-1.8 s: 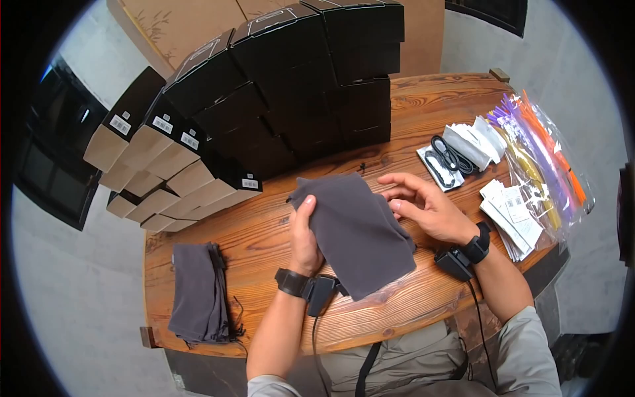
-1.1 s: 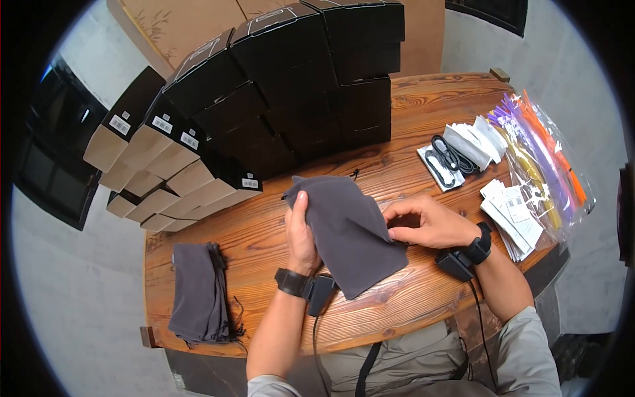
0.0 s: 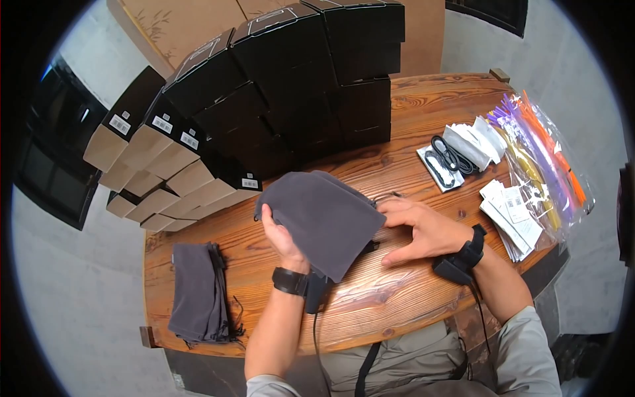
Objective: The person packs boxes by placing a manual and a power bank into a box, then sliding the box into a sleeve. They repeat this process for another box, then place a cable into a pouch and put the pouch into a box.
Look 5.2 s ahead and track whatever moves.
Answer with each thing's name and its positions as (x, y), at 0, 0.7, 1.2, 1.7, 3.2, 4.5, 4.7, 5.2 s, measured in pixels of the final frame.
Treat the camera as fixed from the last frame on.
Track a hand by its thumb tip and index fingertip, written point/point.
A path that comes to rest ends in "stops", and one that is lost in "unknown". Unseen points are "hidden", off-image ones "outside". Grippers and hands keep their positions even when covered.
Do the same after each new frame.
stack of gray drawstring pouches: (320, 221) (321, 217) (319, 218) (321, 219) (370, 227) (372, 226) (372, 226) (395, 189)
coiled black cable: (369, 246) (389, 233) (416, 171) (459, 147) (465, 155) stops
left hand: (263, 205)/(289, 190) (265, 204)/(291, 185) (266, 203)/(292, 185) (270, 200)/(295, 184) (327, 190)/(327, 170) (336, 197)/(340, 183) (338, 198)/(340, 184) (374, 238)/(377, 214)
right hand: (388, 261)/(375, 230) (394, 238)/(395, 227) (417, 182)/(426, 178) (463, 153)/(470, 148) (403, 195)/(399, 150) (389, 206)/(379, 198) (391, 202)/(380, 201) (424, 160)/(407, 158)

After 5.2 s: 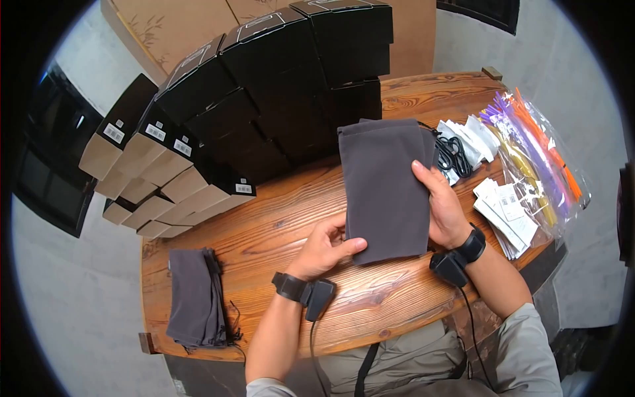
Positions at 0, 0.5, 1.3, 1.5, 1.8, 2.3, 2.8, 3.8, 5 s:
stack of gray drawstring pouches: (387, 191) (394, 186) (394, 195) (396, 192) (397, 191) (386, 206) (382, 214) stops
left hand: (366, 241)/(370, 216) (358, 222)/(369, 217) (359, 226)/(365, 209) (355, 219)/(365, 213) (361, 228)/(366, 214) (360, 230)/(364, 210) (358, 228)/(365, 212) (356, 222)/(363, 211) (356, 220)/(365, 213)
right hand: (415, 161)/(398, 160) (426, 155)/(407, 152) (410, 170)/(398, 162) (415, 166)/(401, 158) (416, 165)/(401, 158) (403, 181)/(387, 172) (398, 186)/(386, 172) (396, 184)/(387, 171) (393, 186)/(387, 174)

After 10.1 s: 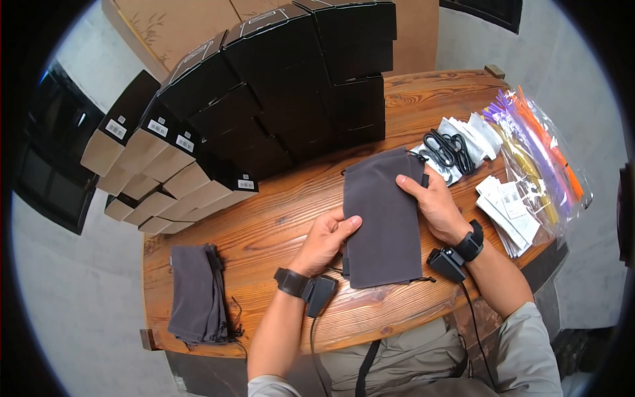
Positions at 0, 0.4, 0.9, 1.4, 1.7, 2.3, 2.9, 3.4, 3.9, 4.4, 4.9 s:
left hand: (358, 220)/(365, 216) (359, 220)/(366, 217) (360, 220)/(367, 218) (359, 219)/(369, 219) (360, 219)/(369, 219) (360, 219)/(369, 219) (360, 219)/(369, 219) (360, 220)/(368, 219) (361, 220)/(366, 216) (361, 219)/(366, 216) (358, 215)/(366, 202)
right hand: (401, 175)/(396, 168) (401, 175)/(395, 169) (396, 179)/(390, 176) (394, 182)/(388, 177) (394, 184)/(389, 178) (394, 182)/(388, 182) (394, 183)/(388, 182) (393, 184)/(385, 182) (393, 184)/(387, 183) (394, 173)/(388, 171) (395, 167)/(391, 161)

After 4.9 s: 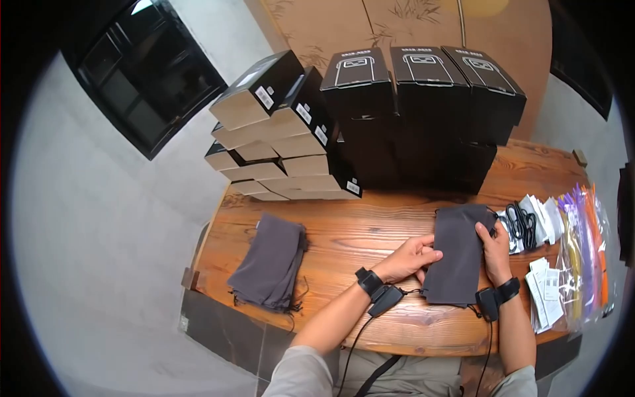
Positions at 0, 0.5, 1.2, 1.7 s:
stack of gray drawstring pouches: (457, 255) (457, 254) (394, 242) (271, 262)
left hand: (442, 253)/(450, 244) (441, 252)/(448, 240) (377, 231)/(370, 211) (247, 265)/(242, 254)
right hand: (479, 224)/(477, 217) (479, 225)/(484, 206) (477, 231)/(478, 209) (476, 228)/(473, 215)

